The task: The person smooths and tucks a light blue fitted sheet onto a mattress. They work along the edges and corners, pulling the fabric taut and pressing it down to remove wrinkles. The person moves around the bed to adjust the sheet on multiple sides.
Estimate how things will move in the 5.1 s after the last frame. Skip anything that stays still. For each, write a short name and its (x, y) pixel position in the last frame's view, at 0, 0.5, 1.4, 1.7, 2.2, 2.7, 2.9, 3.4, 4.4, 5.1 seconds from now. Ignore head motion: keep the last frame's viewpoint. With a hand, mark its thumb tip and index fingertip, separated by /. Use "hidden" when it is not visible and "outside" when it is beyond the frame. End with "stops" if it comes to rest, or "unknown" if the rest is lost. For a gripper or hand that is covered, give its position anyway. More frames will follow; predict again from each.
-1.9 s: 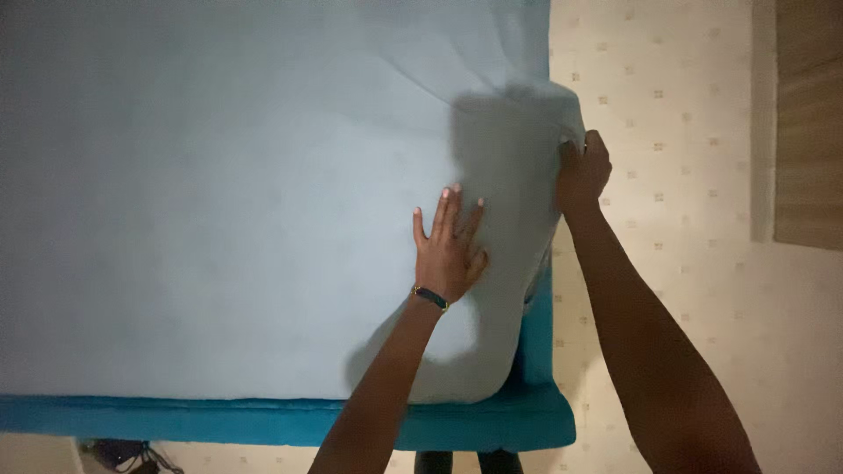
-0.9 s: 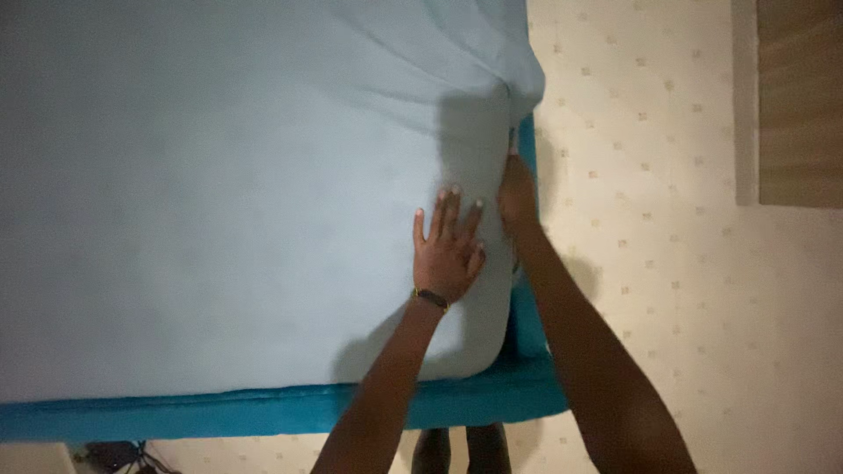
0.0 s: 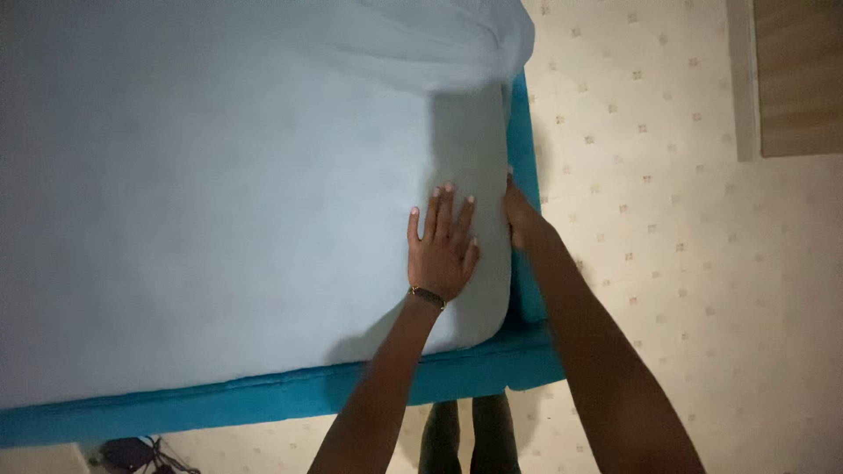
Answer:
light blue fitted sheet: (257, 187) (259, 194) (250, 207) (250, 201) (244, 195) (239, 163) (227, 149) (231, 138) (222, 117) (209, 83)
left hand: (474, 239)/(468, 197) (472, 236)/(467, 196) (467, 257)/(465, 219) (469, 255)/(465, 217) (467, 247)/(464, 213) (437, 160)/(421, 114) (436, 162)/(417, 116) (436, 160)/(418, 115) (436, 96)/(418, 45) (444, 50)/(424, 13)
right hand: (508, 169)/(492, 184) (515, 245)/(505, 247) (520, 233)/(512, 219) (521, 185)/(498, 196) (510, 190)/(507, 171) (496, 126)/(497, 130) (499, 100)/(497, 123) (492, 58)/(486, 92) (504, 46)/(501, 91) outside

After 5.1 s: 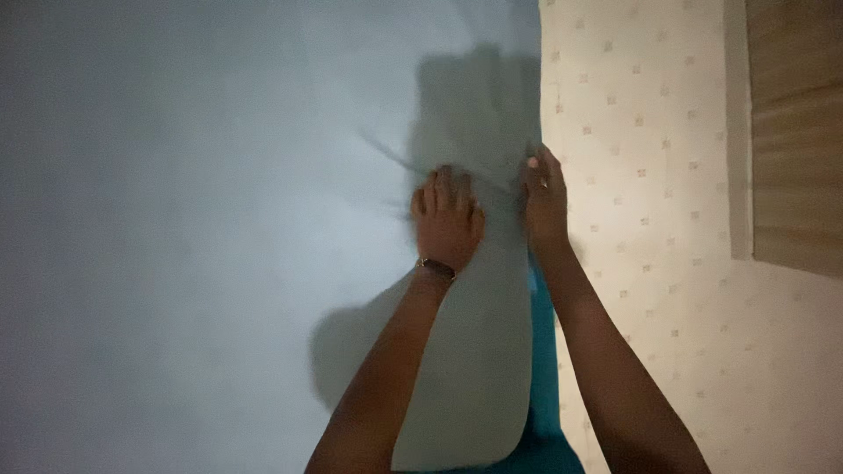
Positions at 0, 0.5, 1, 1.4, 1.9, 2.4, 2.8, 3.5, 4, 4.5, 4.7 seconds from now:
light blue fitted sheet: (269, 234) (271, 193) (272, 176) (273, 169) (274, 154) (276, 165) (285, 179) (285, 178) (277, 169) (279, 177) (278, 170)
left hand: (479, 207)/(463, 173) (476, 207)/(465, 170) (479, 171)/(474, 131) stops
right hand: (532, 155)/(541, 145) (507, 142)/(522, 151) (528, 105)/(527, 127) (526, 161)/(512, 158) (519, 106)/(514, 142) (507, 139)/(513, 144) (519, 164)/(514, 174) (528, 141)/(513, 145) (523, 96)/(508, 126) (521, 129)/(516, 146) (523, 100)/(503, 131)

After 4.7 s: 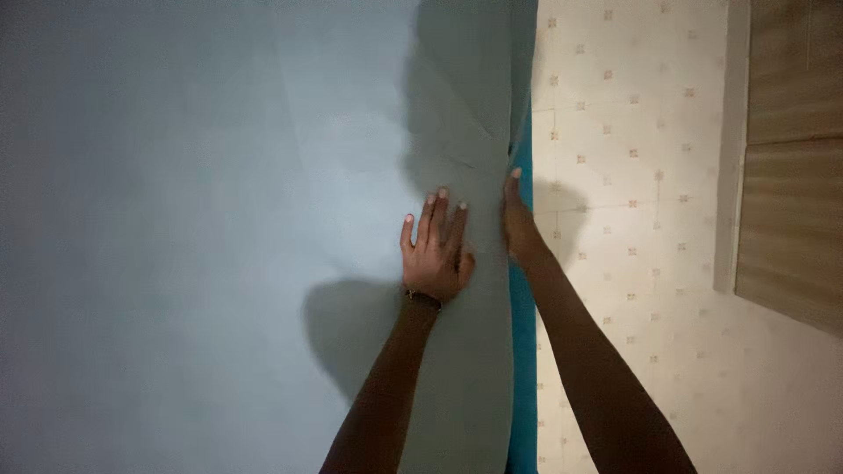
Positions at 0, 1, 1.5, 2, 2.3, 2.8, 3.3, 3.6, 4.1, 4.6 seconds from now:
light blue fitted sheet: (259, 237) (243, 252) (228, 218) (239, 193) (242, 199) (237, 191) (220, 136) (203, 97) (203, 57) (193, 43)
left hand: (462, 245)/(460, 208) (462, 238)/(458, 199) (454, 230)/(453, 193) (443, 175)/(440, 131) (443, 177)/(438, 132) (443, 168)/(440, 126) (450, 165)/(443, 112) (455, 132)/(448, 79) (449, 117)/(441, 66) (450, 113)/(443, 62)
right hand: (516, 169)/(495, 186) (494, 204)/(508, 181) (502, 153)/(509, 167) (514, 129)/(515, 148) (485, 141)/(502, 115) (492, 135)/(508, 107) (491, 129)/(507, 101) (489, 128)/(510, 99) (492, 57)/(504, 80) (512, 11)/(516, 50)

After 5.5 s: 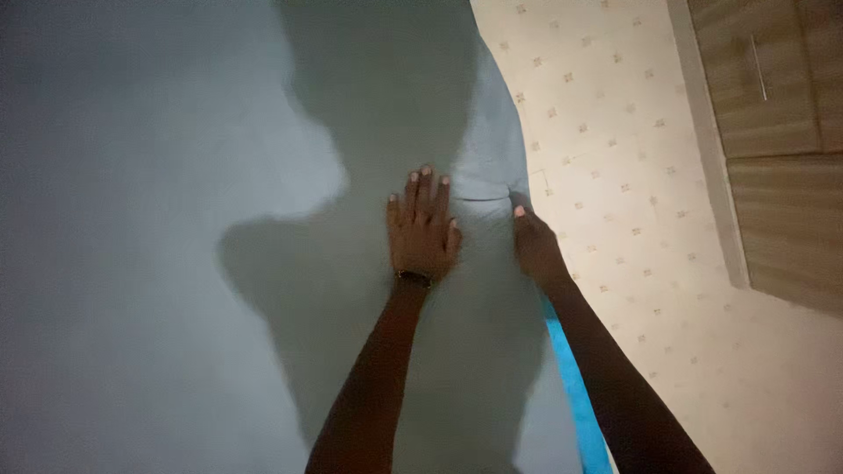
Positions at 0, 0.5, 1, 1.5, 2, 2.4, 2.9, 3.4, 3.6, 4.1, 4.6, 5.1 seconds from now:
light blue fitted sheet: (269, 244) (265, 245) (269, 275) (293, 288) (302, 286) (298, 286) (300, 317) (290, 328) (294, 346) (295, 311) (271, 285) (250, 244)
left hand: (452, 223)/(442, 179) (456, 221)/(443, 179) (476, 230)/(459, 186) (485, 248)/(472, 204) (485, 243)/(473, 200) (485, 246)/(472, 204) (485, 266)/(473, 227) (484, 286)/(475, 249) (486, 290)/(477, 255) (454, 223)/(436, 191) (454, 226)/(436, 189) (442, 189)/(424, 145)
right hand: (518, 206)/(517, 216) (497, 183)/(498, 184) (505, 185)/(501, 191) (511, 213)/(501, 214) (509, 226)/(510, 256) (518, 223)/(512, 248) (528, 259)/(512, 277) (530, 239)/(518, 244) (535, 278)/(527, 257) (506, 208)/(505, 209) (490, 197)/(499, 167) (482, 178)/(496, 148)

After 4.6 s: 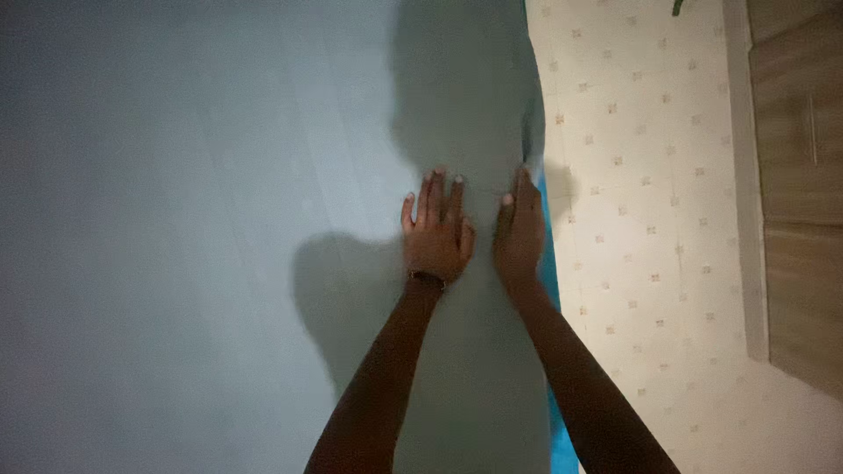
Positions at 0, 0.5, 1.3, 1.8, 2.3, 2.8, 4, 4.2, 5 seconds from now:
light blue fitted sheet: (271, 237) (260, 193) (264, 169) (265, 161) (270, 125) (269, 73) (268, 97) (269, 112) (268, 114)
left hand: (466, 220)/(456, 179) (462, 181)/(452, 133) (461, 177)/(457, 133) (462, 177)/(458, 132) (475, 129)/(470, 80) (468, 89)/(470, 37) (470, 88)/(470, 36) (469, 96)/(469, 47) (462, 152)/(464, 107)
right hand: (509, 194)/(524, 167) (504, 173)/(525, 148) (521, 118)/(522, 136) (520, 120)/(519, 135) (522, 94)/(522, 122) (518, 87)/(516, 93) (507, 82)/(501, 113) (509, 137)/(517, 135) (505, 125)/(493, 154)

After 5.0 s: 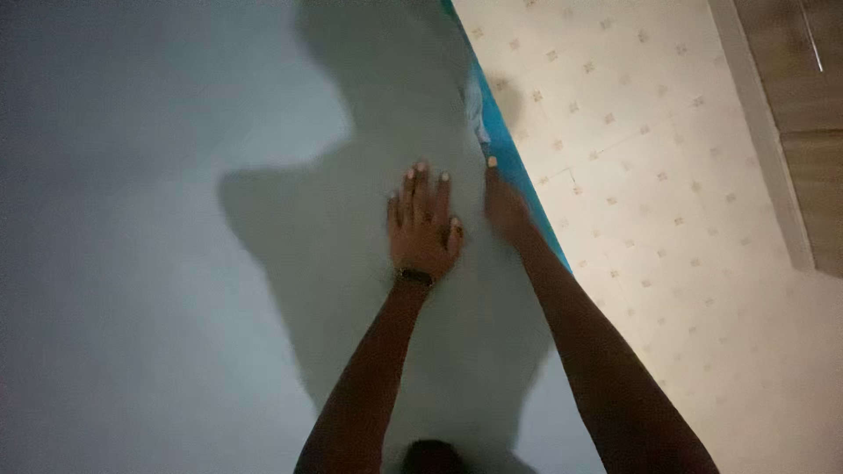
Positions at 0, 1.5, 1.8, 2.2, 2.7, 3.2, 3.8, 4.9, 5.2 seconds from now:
light blue fitted sheet: (263, 250) (277, 279) (274, 273) (261, 245) (250, 264) (231, 233) (210, 187) (211, 201) (196, 194)
left hand: (454, 218)/(442, 176) (450, 218)/(439, 174) (452, 221)/(441, 177) (456, 224)/(443, 179) (457, 219)/(447, 176) (414, 147)/(399, 104) (406, 143)/(389, 96) stops
right hand: (487, 169)/(483, 197) (513, 216)/(511, 219) (501, 204)/(502, 213) (494, 155)/(501, 159) (497, 159)/(494, 187) (495, 161)/(492, 186) (484, 152)/(488, 158) (464, 110)/(473, 89) (442, 57)/(481, 44)

